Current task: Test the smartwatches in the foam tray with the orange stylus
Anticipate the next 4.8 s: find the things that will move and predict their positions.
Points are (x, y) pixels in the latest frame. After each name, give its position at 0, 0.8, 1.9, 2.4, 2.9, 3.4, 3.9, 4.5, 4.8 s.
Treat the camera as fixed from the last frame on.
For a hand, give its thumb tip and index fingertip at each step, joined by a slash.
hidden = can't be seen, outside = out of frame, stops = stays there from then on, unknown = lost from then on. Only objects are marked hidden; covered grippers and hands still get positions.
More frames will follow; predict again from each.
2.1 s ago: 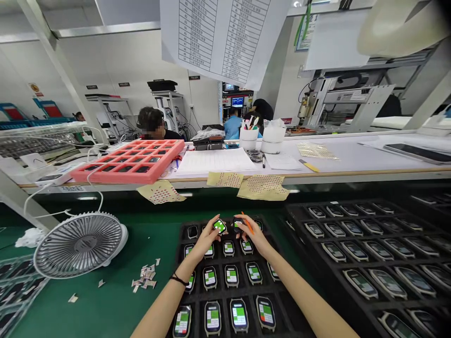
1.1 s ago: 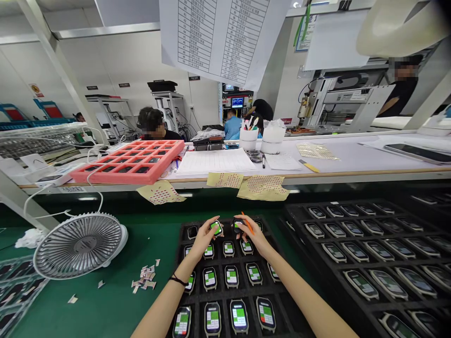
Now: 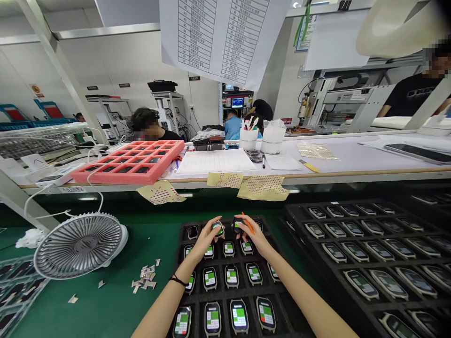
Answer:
orange stylus: (247, 223) (240, 232) (252, 225) (258, 232) (258, 232) (260, 233) (262, 234) (256, 237) (249, 229)
silver smartwatch: (218, 229) (222, 238) (219, 235) stops
silver smartwatch: (238, 226) (229, 234) stops
left hand: (221, 226)/(221, 216) (226, 242)/(231, 221) (226, 241)/(226, 218) (226, 241)/(225, 217) (227, 243)/(225, 218) (227, 243)/(225, 218) (231, 243)/(226, 217) (230, 241)/(225, 216) (226, 240)/(224, 216)
right hand: (238, 222)/(235, 218) (229, 238)/(224, 225) (248, 216)/(235, 218) (254, 218)/(244, 235) (254, 218)/(244, 235) (255, 219)/(245, 236) (255, 219)/(245, 237) (253, 223)/(240, 240) (233, 228)/(241, 232)

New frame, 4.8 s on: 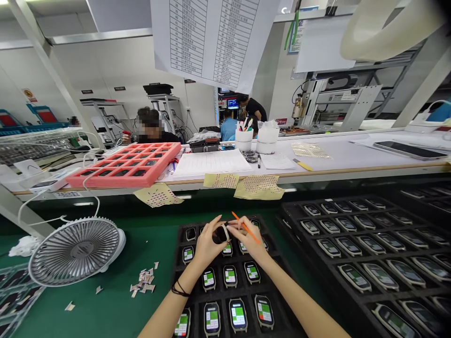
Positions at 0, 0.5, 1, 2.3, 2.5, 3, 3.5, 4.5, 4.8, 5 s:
orange stylus: (246, 228) (246, 229) (248, 221) (244, 228) (244, 230) (245, 231) (244, 232) (250, 217) (256, 213) (259, 215)
silver smartwatch: (220, 235) (219, 236) (216, 224) hidden hidden (220, 229) stops
silver smartwatch: (226, 232) (227, 232) hidden (228, 224) (230, 227) (230, 230) (229, 228) (242, 220) (240, 225) (240, 225)
left hand: (224, 240)/(222, 216) (230, 240)/(222, 217) (223, 231)/(219, 214) (229, 232)/(229, 232) (228, 228)/(228, 231) (212, 216)/(213, 217) (227, 245)/(235, 244) (208, 236)/(212, 237) (190, 240)/(188, 244) (192, 244)/(188, 243)
right hand: (230, 228)/(238, 232) (230, 230)/(242, 231) (236, 219)/(245, 224) (233, 236)/(242, 229) (231, 241)/(243, 231) (232, 244)/(243, 233) (231, 243)/(241, 235) (238, 215)/(248, 221) (247, 212)/(249, 218) (253, 215)/(253, 220)

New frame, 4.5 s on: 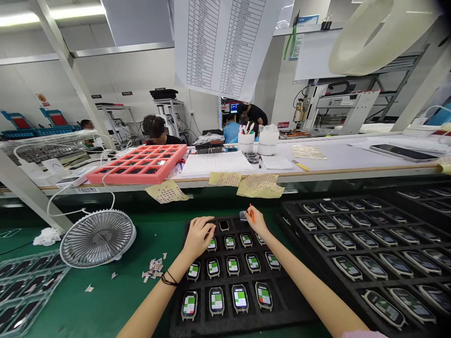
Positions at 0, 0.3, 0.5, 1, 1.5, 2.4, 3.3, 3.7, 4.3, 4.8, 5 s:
orange stylus: (252, 213) (257, 210) (261, 212) (255, 213) (249, 215) (246, 223) stops
silver smartwatch: (193, 245) (193, 245) (194, 246) (195, 248) (204, 230) (220, 229) stops
silver smartwatch: (257, 221) (257, 221) (257, 221) (252, 222) (238, 217) (231, 218) stops
left hand: (213, 228)/(217, 229) (196, 233)/(194, 237) (198, 237)/(194, 237) (202, 255)/(202, 242) (208, 238)/(207, 222) (224, 232)/(225, 226) (219, 227)/(224, 226) (221, 230)/(222, 223) stops
right hand: (241, 211)/(250, 216) (249, 209)/(251, 215) (255, 213)/(255, 217) (250, 213)/(250, 218) (239, 212)/(236, 212) (237, 224)/(233, 220) (236, 226)/(232, 222) (238, 224)/(233, 221) (235, 228)/(232, 221) stops

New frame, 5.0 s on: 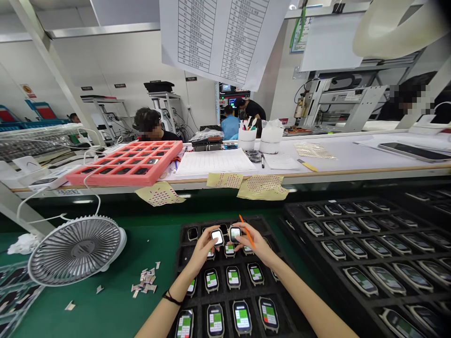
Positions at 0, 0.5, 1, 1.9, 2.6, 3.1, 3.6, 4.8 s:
left hand: (219, 237)/(219, 228) (221, 237)/(223, 233) (220, 236)/(222, 237) (222, 239)/(223, 233) stops

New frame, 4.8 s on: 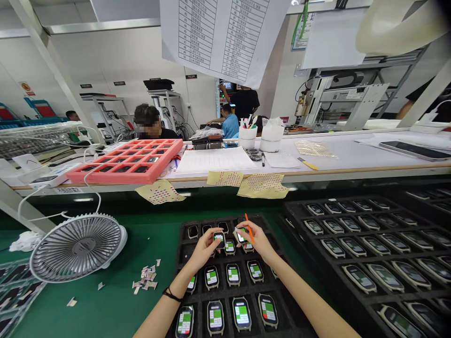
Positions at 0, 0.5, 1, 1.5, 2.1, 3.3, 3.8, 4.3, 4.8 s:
orange stylus: (249, 228) (246, 228) (245, 230) (245, 230) (245, 231) (244, 232) stops
left hand: (222, 237)/(224, 231) (220, 235)/(220, 226) (220, 234)/(220, 229) (222, 238)/(221, 228) (216, 231)/(219, 233) (222, 238)/(221, 227) (225, 244)/(220, 226) stops

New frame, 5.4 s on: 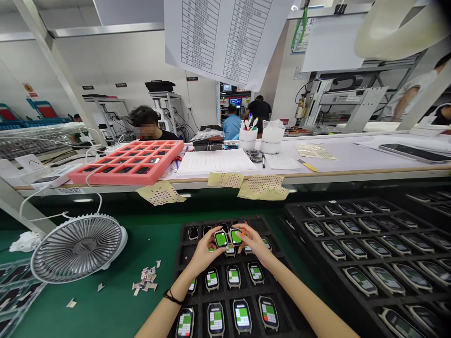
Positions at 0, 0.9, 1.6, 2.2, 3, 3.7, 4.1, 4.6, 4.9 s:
orange stylus: (242, 233) (242, 233) (235, 237) (235, 241) (235, 247) (256, 239) (256, 240) (261, 241) (257, 243)
silver smartwatch: (221, 239) (214, 240) (223, 245) (221, 249) stops
silver smartwatch: (236, 237) (236, 237) (232, 242) (228, 247) stops
left hand: (226, 247)/(223, 228) (218, 233)/(219, 231) (224, 251)/(227, 236) (232, 258)/(229, 239) (235, 262)/(232, 241) (231, 255)/(227, 236) (231, 254)/(227, 235) (236, 259)/(230, 238) (234, 259)/(229, 237)
right hand: (236, 231)/(232, 228) (234, 235)/(232, 229) (230, 237)/(224, 232) (227, 247)/(222, 238) (225, 252)/(220, 238) (258, 232)/(244, 244) (257, 233)/(243, 247) (251, 234)/(238, 247) (248, 236)/(234, 247)

